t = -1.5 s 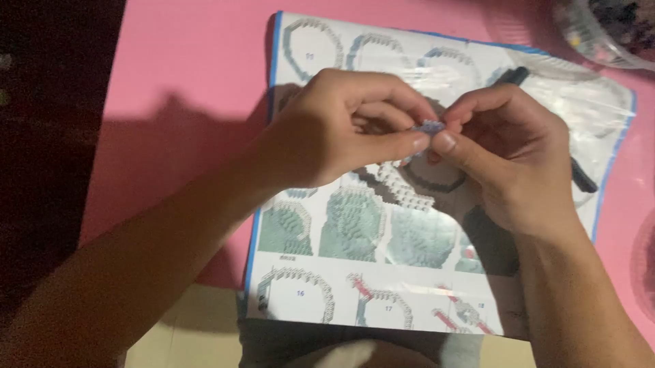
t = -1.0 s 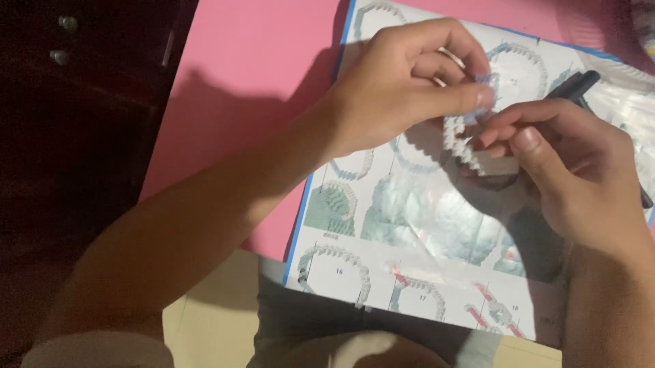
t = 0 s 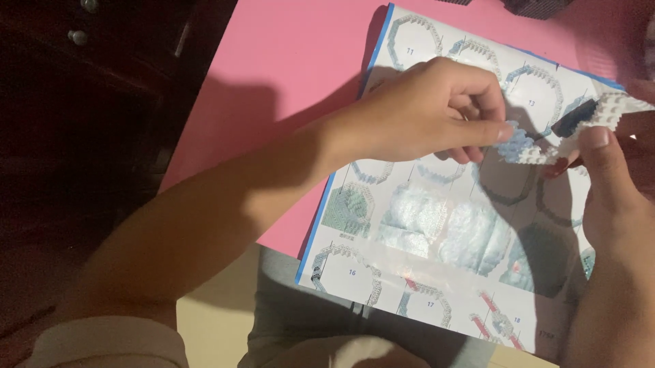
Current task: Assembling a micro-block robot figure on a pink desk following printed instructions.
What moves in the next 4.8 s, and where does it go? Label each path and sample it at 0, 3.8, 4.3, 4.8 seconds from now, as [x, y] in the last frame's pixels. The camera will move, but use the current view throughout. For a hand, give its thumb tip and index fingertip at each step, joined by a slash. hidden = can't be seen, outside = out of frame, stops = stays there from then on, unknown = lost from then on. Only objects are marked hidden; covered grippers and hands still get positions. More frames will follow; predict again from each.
curved white and blue micro-block assembly: [548, 153] hidden hidden [444, 93]

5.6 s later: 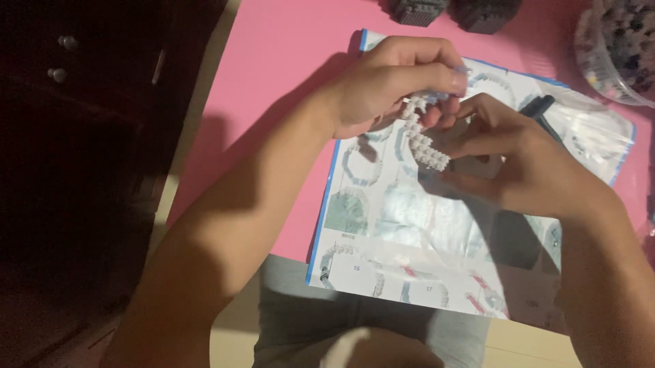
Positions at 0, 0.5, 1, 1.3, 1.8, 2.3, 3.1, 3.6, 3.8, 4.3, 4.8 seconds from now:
curved white and blue micro-block assembly: [414, 123] [419, 106] [418, 107] [419, 100] [419, 91] [435, 77] [440, 77] [441, 77] [441, 77] [448, 76] [428, 83]
small translucent blue micro-block: hidden [497, 52] [469, 54] [471, 63] [477, 52] [465, 49] [470, 50] [470, 49] [470, 49] [471, 50] [465, 53]
left hand: [460, 86]/[454, 97] [472, 72]/[486, 79] [472, 89]/[470, 98] [458, 91]/[462, 90] [457, 58]/[460, 68] [459, 48]/[468, 54] [465, 54]/[465, 48] [464, 54]/[467, 50] [465, 56]/[467, 49] [468, 61]/[475, 53] [470, 65]/[466, 62]
right hand: [443, 178]/[439, 163] [501, 44]/[507, 46] [480, 53]/[491, 40] [482, 62]/[486, 50] [486, 53]/[493, 45] [473, 58]/[485, 48] [478, 59]/[491, 51] [478, 59]/[492, 50] [478, 60]/[492, 51] [475, 58]/[495, 52] [461, 65]/[479, 58]

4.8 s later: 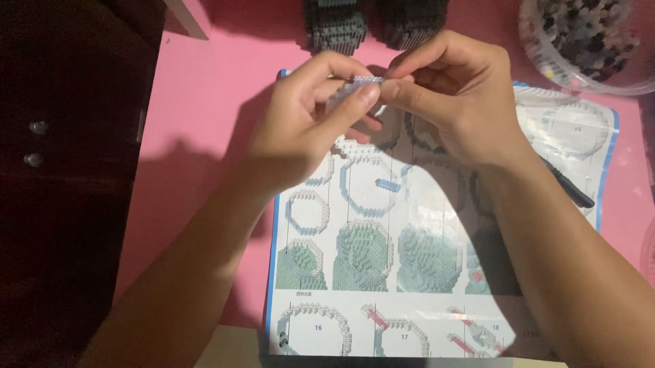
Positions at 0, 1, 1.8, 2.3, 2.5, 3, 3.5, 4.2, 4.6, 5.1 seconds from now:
curved white and blue micro-block assembly: [346, 118] [342, 155] [374, 193] [379, 188] [389, 185] [386, 185] [390, 179] [396, 177] stops
small translucent blue micro-block: [389, 185] [428, 169] [467, 144] [445, 151] [438, 151] [425, 160] [423, 154] [423, 154] stops
left hand: [373, 97]/[376, 90] [384, 106]/[384, 113] [397, 155]/[387, 155] [400, 151]/[392, 150] [395, 155]/[389, 160] [396, 170]/[405, 157] [396, 164]/[402, 153] [397, 168]/[412, 146] [411, 163]/[410, 155] [411, 164]/[413, 153]
right hand: [381, 90]/[398, 80] [436, 170]/[432, 165] [476, 145]/[481, 135] [451, 149]/[449, 138] [446, 152]/[445, 141] [435, 162]/[446, 151] [434, 159]/[453, 154] stops

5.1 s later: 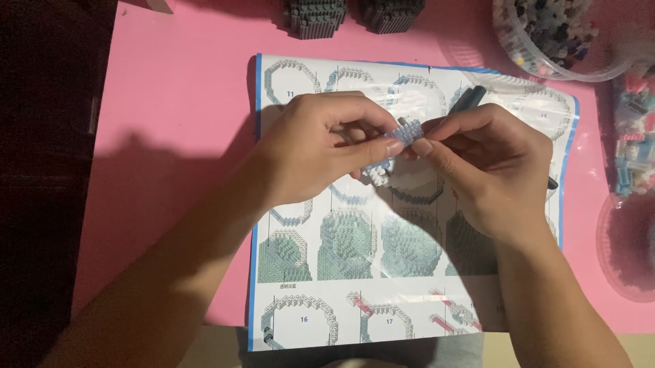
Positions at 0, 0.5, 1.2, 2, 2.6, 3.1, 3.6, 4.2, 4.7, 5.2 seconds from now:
curved white and blue micro-block assembly: [382, 162] [379, 165] [379, 168] [374, 167] [370, 175] [374, 178] [375, 177] [375, 174] [381, 175] [372, 187]
left hand: [395, 148]/[397, 138] [396, 150]/[398, 141] [399, 152]/[397, 144] [388, 153]/[392, 143] [384, 147]/[383, 141] [383, 150]/[384, 151] [384, 150]/[384, 150] [376, 154]/[375, 150] [382, 163]/[386, 150] [388, 159]/[381, 165]
right hand: [418, 144]/[432, 140] [417, 147]/[430, 142] [415, 149]/[430, 143] [409, 145]/[398, 125] [405, 141]/[392, 148] [404, 144]/[396, 157] [404, 142]/[397, 156] [407, 141]/[398, 153] [417, 136]/[406, 150] [401, 150]/[396, 164]

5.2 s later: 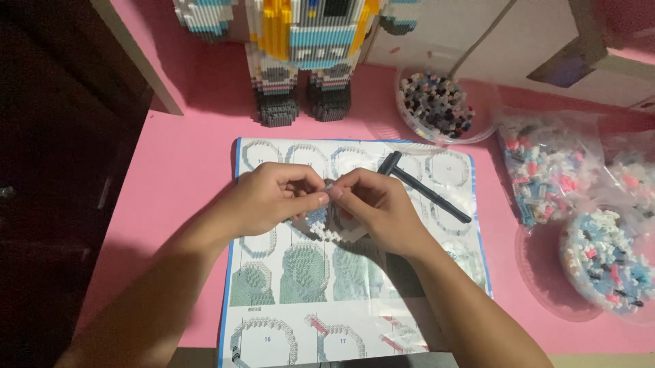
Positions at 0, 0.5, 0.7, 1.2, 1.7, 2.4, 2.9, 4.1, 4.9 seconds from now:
curved white and blue micro-block assembly: [318, 220] [320, 207] [331, 182] [339, 175] [342, 174] [344, 175] [335, 200] [327, 226] [324, 229]
left hand: [328, 198]/[326, 204] [319, 185]/[321, 184] [308, 167]/[306, 166] [314, 181]/[313, 174] [318, 182]/[318, 188] [300, 145]/[315, 142] [311, 164]/[312, 167] [322, 187]/[328, 184] [325, 190]/[330, 189]
right hand: [335, 191]/[334, 202] [350, 177]/[332, 182] [360, 166]/[338, 170] [354, 172]/[350, 173] [357, 170]/[348, 173] [349, 181]/[352, 188] [346, 196]/[347, 198] [339, 228]/[343, 222] [334, 235]/[330, 224]

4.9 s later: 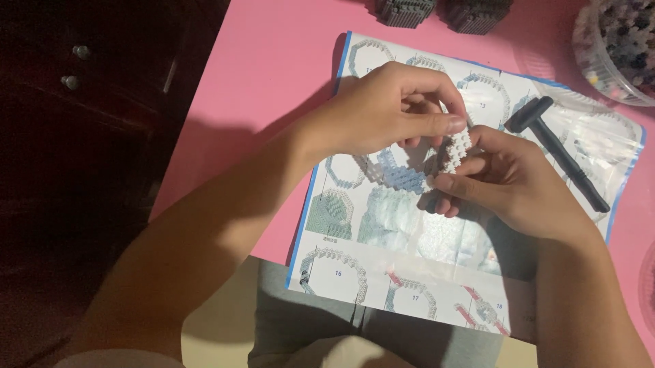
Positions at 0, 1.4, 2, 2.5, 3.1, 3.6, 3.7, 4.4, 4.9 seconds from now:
curved white and blue micro-block assembly: [433, 176] [440, 169] [457, 146] [465, 116] [464, 130] [432, 155] [422, 163] [393, 155] [386, 146]
small translucent blue micro-block: [466, 108] [466, 108] [466, 108] [466, 108] [466, 108] [466, 108] [465, 108] [455, 108] [449, 108]
left hand: [461, 128]/[464, 127] [459, 112]/[457, 120] [426, 138]/[424, 138] [429, 107]/[424, 110] [436, 102]/[434, 101] [445, 102]/[447, 114] [443, 117]/[444, 130] [442, 120]/[431, 126] [427, 117]/[445, 95]
right hand: [439, 184]/[436, 171] [451, 168]/[462, 161] [652, 96]/[616, 126] [581, 265]/[580, 238] [524, 220]/[534, 210] [586, 154]/[589, 169] [550, 119]/[548, 142] [453, 124]/[452, 112] [453, 122]/[451, 110]

